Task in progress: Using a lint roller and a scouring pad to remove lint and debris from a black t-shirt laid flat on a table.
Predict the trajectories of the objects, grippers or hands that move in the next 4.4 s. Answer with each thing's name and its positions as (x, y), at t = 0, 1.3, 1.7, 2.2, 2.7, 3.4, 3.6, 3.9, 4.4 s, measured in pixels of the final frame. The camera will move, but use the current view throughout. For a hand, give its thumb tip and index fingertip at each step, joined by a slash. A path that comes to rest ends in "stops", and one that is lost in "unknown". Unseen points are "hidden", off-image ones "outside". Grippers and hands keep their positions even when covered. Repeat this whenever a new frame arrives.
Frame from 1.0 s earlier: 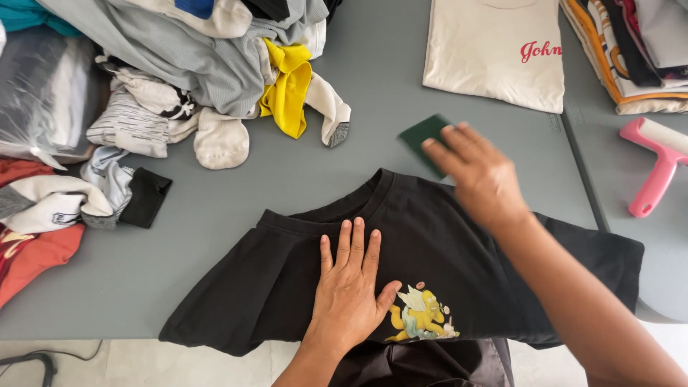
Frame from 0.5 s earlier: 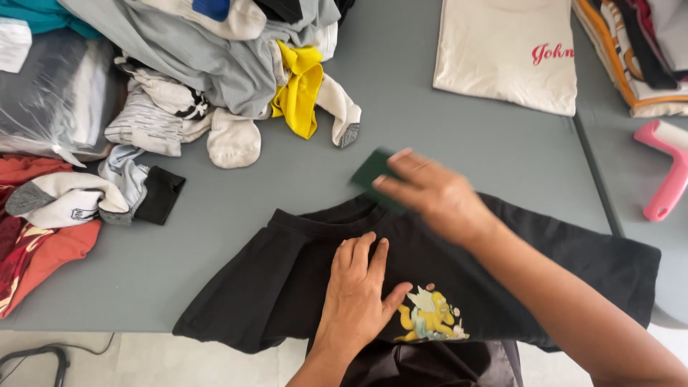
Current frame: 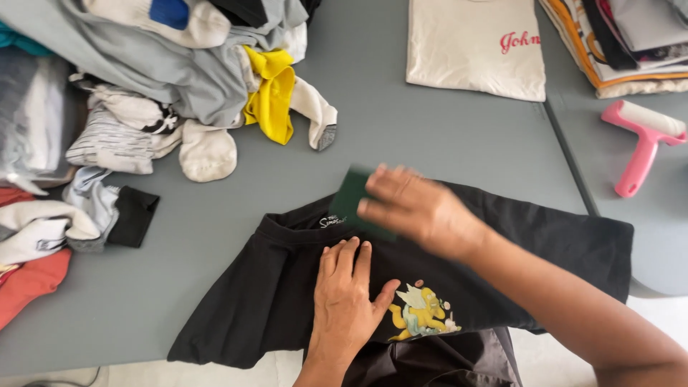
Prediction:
dark green scouring pad: (362, 201) (541, 190) (633, 194) (471, 222) (550, 216) (603, 293) (675, 278) (584, 260) (517, 277)
black t-shirt with cartoon print: (403, 271) (403, 271) (403, 271) (415, 282) (416, 285) (420, 288) (423, 291) (423, 292) (420, 287)
left hand: (396, 277)/(366, 246) (392, 278)/(379, 244) (389, 278)/(378, 244) (443, 222)/(438, 186) (434, 216)/(421, 224) (447, 218)/(423, 236) (442, 216)/(423, 234) (434, 214)/(420, 235) (433, 213)/(418, 233)
right hand: (388, 213)/(362, 206) (586, 218)/(548, 197) (669, 241)/(645, 195) (485, 240)/(475, 219) (579, 246)/(564, 218) (656, 356)/(596, 291) outside/(673, 281) (614, 306)/(575, 262) (538, 308)/(511, 286)

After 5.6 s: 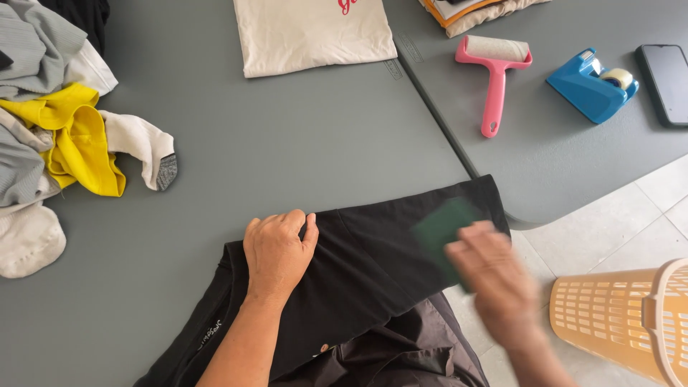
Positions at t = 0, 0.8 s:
dark green scouring pad: (449, 239) (553, 176)
right hand: (484, 261)/(456, 249) (556, 219)/(558, 162)

